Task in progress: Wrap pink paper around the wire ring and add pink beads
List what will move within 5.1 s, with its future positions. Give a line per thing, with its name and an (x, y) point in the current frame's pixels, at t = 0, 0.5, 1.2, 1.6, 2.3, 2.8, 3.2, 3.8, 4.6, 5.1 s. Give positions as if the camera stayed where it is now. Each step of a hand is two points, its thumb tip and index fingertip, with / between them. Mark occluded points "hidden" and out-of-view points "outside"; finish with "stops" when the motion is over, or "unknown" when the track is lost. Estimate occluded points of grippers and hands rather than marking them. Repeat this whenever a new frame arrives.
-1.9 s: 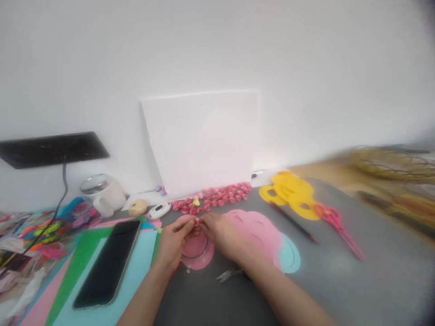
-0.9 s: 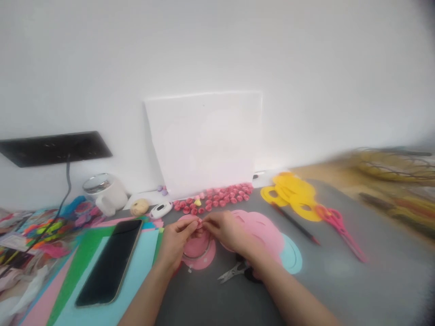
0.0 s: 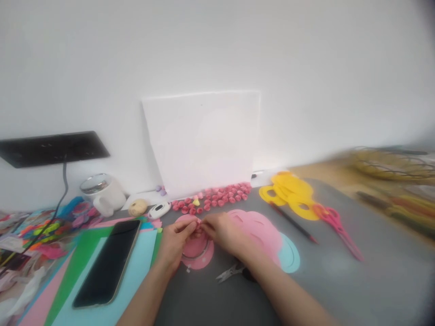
small rolled pink-red paper flower: (198, 224) (199, 224) (198, 220) (198, 219) (193, 216) stops
left hand: (199, 223)/(199, 220) (199, 225)/(200, 220) (195, 220)/(196, 215) (196, 221)/(197, 217) (188, 215)/(189, 211) (194, 220)/(193, 214) stops
right hand: (206, 227)/(206, 236) (207, 227)/(203, 234) (206, 216)/(207, 221) (203, 219)/(202, 221) (199, 218)/(199, 225) (199, 217)/(202, 224) (201, 221)/(205, 226) (200, 220)/(204, 225) (198, 217)/(201, 224) (198, 219)/(198, 221)

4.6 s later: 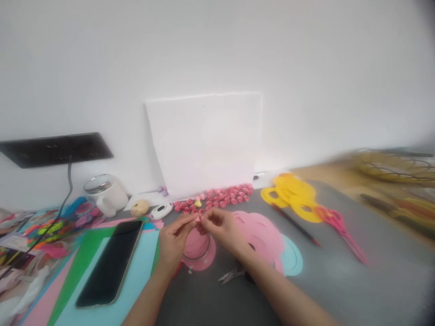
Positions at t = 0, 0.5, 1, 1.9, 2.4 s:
right hand: (201, 218)/(203, 225) (201, 220)/(200, 222) (201, 224)/(193, 220) (201, 227)/(197, 220) (204, 221)/(198, 216)

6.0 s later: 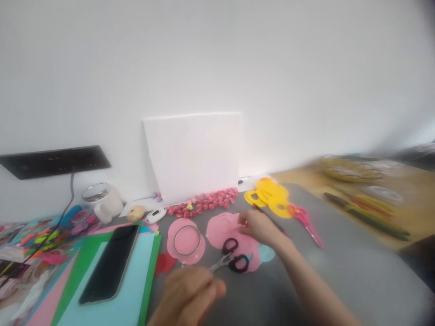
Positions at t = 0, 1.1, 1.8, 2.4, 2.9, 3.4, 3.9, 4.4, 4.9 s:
pink paper spiral strip: (239, 228) (192, 231) (195, 240) (191, 242) (189, 239) stops
right hand: (245, 230)/(242, 227) (193, 221)/(196, 220) (193, 225)/(193, 225) (192, 226)/(192, 225) (194, 222)/(190, 222) (193, 224)/(190, 221) (192, 224)/(190, 226) stops

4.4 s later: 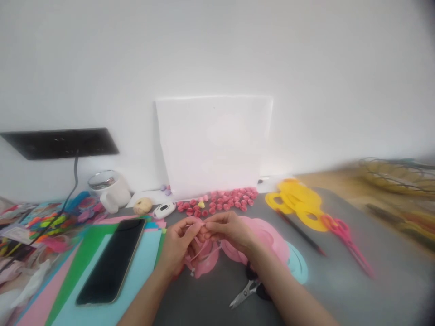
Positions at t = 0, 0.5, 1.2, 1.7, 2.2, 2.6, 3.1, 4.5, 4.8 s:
pink paper spiral strip: (200, 244) (201, 244) (201, 243) (201, 243) (202, 245) (201, 242) (201, 243) (217, 269) (208, 252)
left hand: (202, 223)/(201, 227) (203, 224)/(203, 230) (202, 222)/(202, 230) (204, 223)/(203, 230) (203, 224)/(203, 235) (202, 223)/(202, 233) (205, 225)/(204, 235) (218, 247)/(215, 255) (204, 227)/(208, 227)
right hand: (206, 225)/(203, 228) (205, 225)/(205, 229) (208, 223)/(204, 217) (207, 222)/(205, 216) (205, 227)/(205, 216) (208, 222)/(206, 215) (206, 227)/(208, 217) (202, 251)/(201, 239) (205, 222)/(207, 224)

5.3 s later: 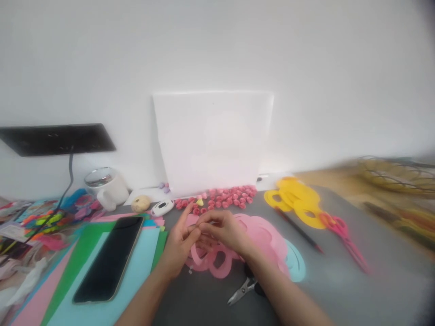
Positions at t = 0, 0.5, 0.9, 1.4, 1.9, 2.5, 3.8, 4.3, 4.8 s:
pink paper spiral strip: (209, 252) (205, 244) (204, 241) (203, 240) (203, 240) (199, 231) (198, 228) stops
left hand: (205, 227)/(190, 205) (199, 221)/(198, 220) (198, 221)/(198, 221) (200, 221)/(198, 220) (202, 223)/(201, 225) (200, 222)/(199, 220) (199, 222)/(199, 220) (200, 223)/(201, 223) (199, 221)/(200, 220)
right hand: (199, 225)/(198, 230) (204, 215)/(204, 219) (204, 218)/(203, 218) (204, 220)/(204, 217) (204, 222)/(207, 222) (206, 220)/(205, 218) (208, 219)/(207, 215) (208, 221)/(209, 220) (208, 219)/(205, 216)

